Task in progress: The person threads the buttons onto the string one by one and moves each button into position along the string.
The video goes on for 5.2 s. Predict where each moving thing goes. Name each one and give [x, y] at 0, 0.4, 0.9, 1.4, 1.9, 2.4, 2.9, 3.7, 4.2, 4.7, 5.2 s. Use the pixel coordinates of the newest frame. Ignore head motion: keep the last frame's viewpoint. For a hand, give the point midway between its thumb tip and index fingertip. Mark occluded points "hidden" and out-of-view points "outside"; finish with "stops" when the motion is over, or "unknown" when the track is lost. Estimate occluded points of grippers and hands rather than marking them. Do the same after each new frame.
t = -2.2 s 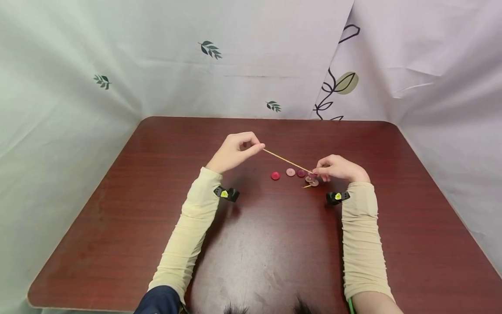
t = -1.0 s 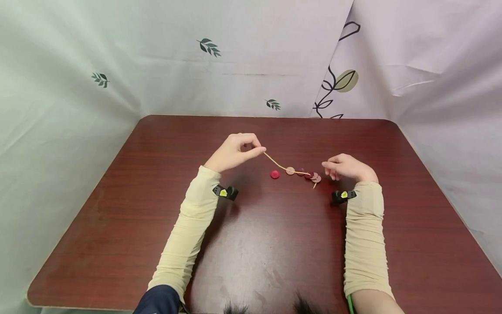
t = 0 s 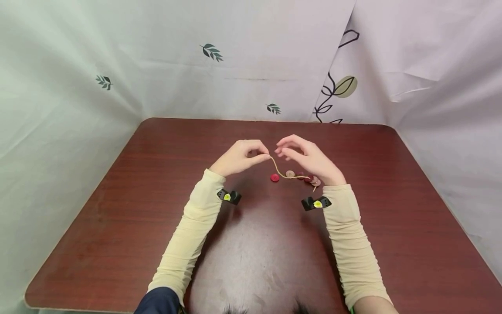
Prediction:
yellow string: [284, 175] [285, 176] [292, 171] [298, 168] [299, 169] [299, 172] [300, 172] [304, 172] [304, 172] [302, 172] [299, 171]
bright red button: [275, 178] [275, 178] [275, 178] [275, 178] [275, 178] [276, 178] [274, 181] [270, 166] [271, 160] [271, 156] [271, 155]
left hand: [266, 158] [266, 159] [265, 158] [265, 159] [267, 165] [276, 182] [274, 181] [271, 169] [271, 163] [270, 158] [269, 157]
right hand: [277, 149] [267, 158] [276, 160] [283, 157] [284, 159] [283, 163] [284, 164] [289, 163] [290, 164] [288, 165] [284, 162]

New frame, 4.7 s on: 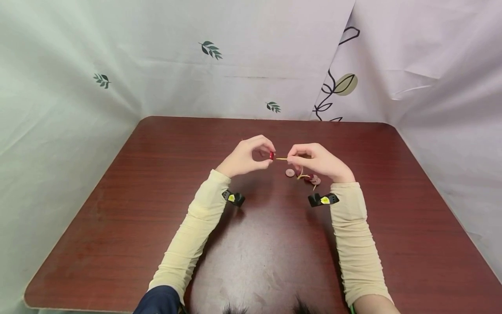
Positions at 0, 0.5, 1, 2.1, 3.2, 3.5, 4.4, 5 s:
yellow string: [302, 171] [300, 170] [299, 170] [295, 174] [293, 172] [294, 175] [299, 171] [285, 159]
bright red button: [271, 155] [271, 154] [273, 156] [273, 158] [277, 156] [278, 158] [282, 158] [289, 159]
right hand: [288, 163] [284, 161] [282, 162] [278, 165] [278, 159] [278, 161] [288, 161] [293, 163]

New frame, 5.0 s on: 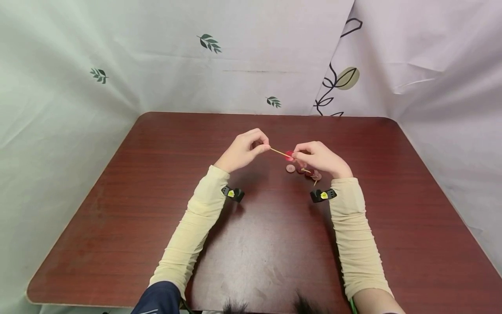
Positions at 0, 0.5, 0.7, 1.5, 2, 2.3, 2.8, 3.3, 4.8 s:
yellow string: [285, 155] [287, 155] [288, 155] [288, 155] [288, 156] [288, 156] [284, 166] [283, 171] [299, 167]
bright red button: [289, 155] [297, 158] [301, 160] [307, 163] [310, 167] [311, 168] [305, 175] stops
right hand: [293, 159] [300, 161] [303, 162] [309, 165] [314, 168] [315, 168] [312, 167] [306, 157] [280, 157]

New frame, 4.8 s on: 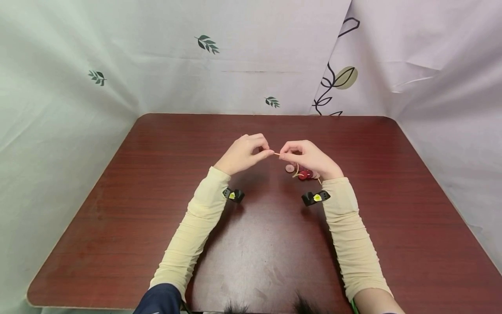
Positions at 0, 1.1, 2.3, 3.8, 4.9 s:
yellow string: [297, 167] [312, 169] [314, 170] [311, 166] [303, 168]
pale pink button: [289, 168] [291, 168] [280, 177] [278, 150] [277, 147]
left hand: [268, 153] [288, 178] [278, 179] [276, 151] [273, 149]
right hand: [278, 158] [294, 156] [296, 157] [293, 152] [284, 154]

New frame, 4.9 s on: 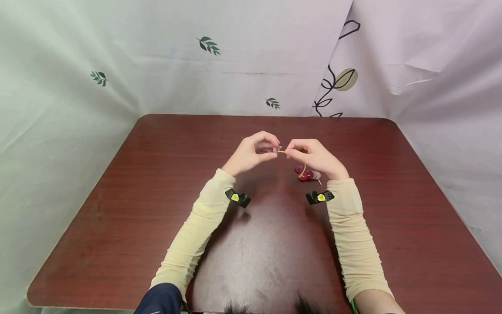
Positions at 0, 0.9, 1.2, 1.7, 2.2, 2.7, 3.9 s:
pale pink button: [278, 148] [279, 153] [281, 154] [284, 153] stops

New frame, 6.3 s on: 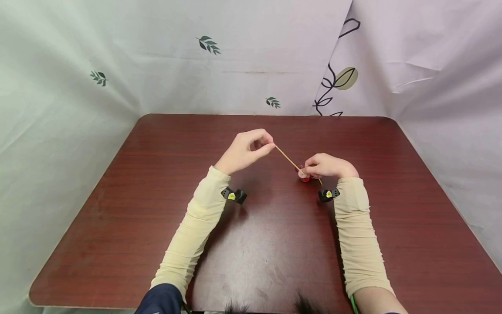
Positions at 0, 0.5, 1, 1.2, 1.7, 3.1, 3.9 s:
yellow string: [291, 161] [290, 162] [288, 164] [287, 167] [283, 169] [311, 163] [317, 165]
left hand: [270, 146] [269, 145] [271, 149] [272, 149] [274, 151] [294, 179] [300, 171]
right hand: [304, 175] [306, 179] [301, 168] [291, 154] [276, 150] [301, 153] [303, 154]

